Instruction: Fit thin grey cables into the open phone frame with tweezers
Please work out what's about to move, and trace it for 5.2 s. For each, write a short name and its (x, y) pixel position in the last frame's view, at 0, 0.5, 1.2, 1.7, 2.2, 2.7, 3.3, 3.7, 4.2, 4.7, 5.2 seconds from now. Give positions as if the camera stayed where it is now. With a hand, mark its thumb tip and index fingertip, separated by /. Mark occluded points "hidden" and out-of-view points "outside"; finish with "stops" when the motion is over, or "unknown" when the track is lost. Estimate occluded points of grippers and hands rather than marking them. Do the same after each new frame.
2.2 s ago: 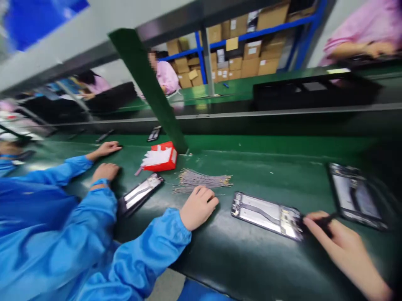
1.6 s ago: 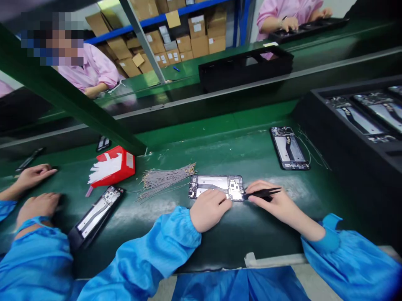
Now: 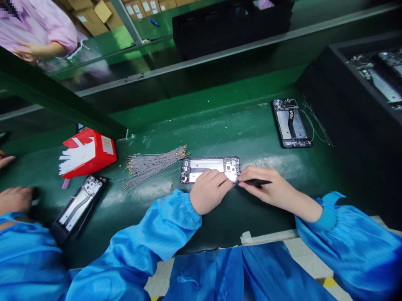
black tweezers: (255, 182) (243, 168) (239, 167) (238, 166) (237, 164) (235, 164) (234, 163) (233, 162) (231, 165) stops
left hand: (230, 184)/(226, 187) (231, 181)/(228, 184) (231, 189)/(235, 189) (225, 188)/(230, 186) (217, 186)/(228, 186) (217, 187)/(228, 186) (216, 186)/(224, 187) (216, 186)/(225, 189) (216, 183)/(221, 186) (216, 182)/(219, 185) (216, 186)/(219, 189)
right hand: (243, 184)/(240, 185) (239, 180)/(231, 170) (241, 178)/(229, 168) (242, 177)/(229, 167) (238, 179)/(228, 166) (235, 179)/(228, 165) (233, 180)/(226, 164) (232, 179)/(226, 164) (230, 181)/(223, 167) stops

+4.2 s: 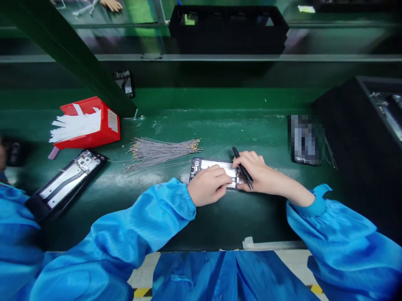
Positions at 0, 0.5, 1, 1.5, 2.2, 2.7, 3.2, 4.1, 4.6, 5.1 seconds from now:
black tweezers: (242, 168) (239, 167) (239, 168) (241, 171) (253, 158) (278, 137) (305, 116) (223, 179) (230, 161) (232, 164)
open black phone frame: (219, 174) (218, 174) (218, 173) (219, 174) (266, 193) (285, 166) (305, 139) (312, 138) stops
open black phone frame: (124, 84) (124, 84) (124, 84) (124, 84) (124, 84) (137, 72) (248, 143) (233, 196) (240, 176) (239, 172)
thin grey cable: hidden hidden hidden hidden hidden hidden hidden hidden (167, 155) (181, 169)
left hand: (225, 184)/(229, 187) (225, 182)/(227, 185) (225, 187)/(227, 190) (222, 191)/(229, 179) (224, 153)/(226, 146) (161, 93)/(152, 88) (207, 159)/(223, 147) (189, 161)/(189, 159) (189, 160)/(190, 160) (208, 167)/(207, 169)
right hand: (238, 183)/(234, 169) (237, 184)/(234, 169) (239, 183)/(233, 170) (236, 185)/(235, 170) (245, 162)/(250, 149) unknown

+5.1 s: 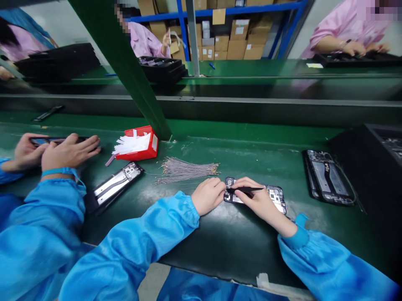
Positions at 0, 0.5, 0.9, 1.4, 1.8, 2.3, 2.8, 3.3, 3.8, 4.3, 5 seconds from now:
black tweezers: (247, 190) (247, 187) (247, 187) (248, 188) (242, 195) (303, 201) (299, 211) (296, 212) (294, 214) (293, 209) (269, 196)
open black phone frame: (254, 196) (254, 193) (253, 193) (253, 193) (253, 194) (253, 194) (240, 193) stops
thin grey cable: (200, 188) (199, 188) (198, 188) (198, 188) (194, 189) (217, 194) (238, 203) stops
left hand: (224, 190)/(222, 192) (223, 191)/(222, 193) (224, 191)/(222, 193) (224, 191)/(222, 193) (225, 192)/(223, 193) (231, 205)/(228, 208) (254, 210)/(250, 211) (258, 210)/(252, 212) (257, 210)/(253, 213) (257, 209)/(252, 210) (256, 205)/(259, 205)
right hand: (237, 190)/(233, 189) (237, 189)/(234, 187) (238, 189)/(234, 187) (237, 189)/(234, 187) (232, 195)/(228, 193) (293, 199)/(292, 202) (285, 210)/(282, 209) (282, 211)/(279, 210) (281, 213)/(278, 213) (282, 208)/(275, 206) (266, 207)/(259, 194)

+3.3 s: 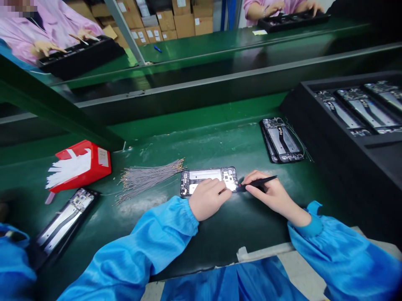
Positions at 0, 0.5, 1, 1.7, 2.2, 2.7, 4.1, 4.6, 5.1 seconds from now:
black tweezers: (258, 182) (257, 185) (255, 181) (236, 175) (236, 174) (232, 172) (231, 170) (227, 169) (223, 171)
left hand: (228, 192)/(225, 195) (227, 192)/(225, 196) (227, 191)/(225, 192) (226, 188)/(230, 186) (227, 196)/(233, 194) (224, 196)/(229, 194) (214, 193)/(223, 194) stops
right hand: (247, 186)/(245, 186) (247, 188)/(244, 189) (245, 184)/(240, 184) (235, 186)/(227, 177) (236, 186)/(227, 176) (236, 186)/(225, 175) (233, 186)/(225, 174) (226, 187)/(221, 173) (227, 186)/(219, 176)

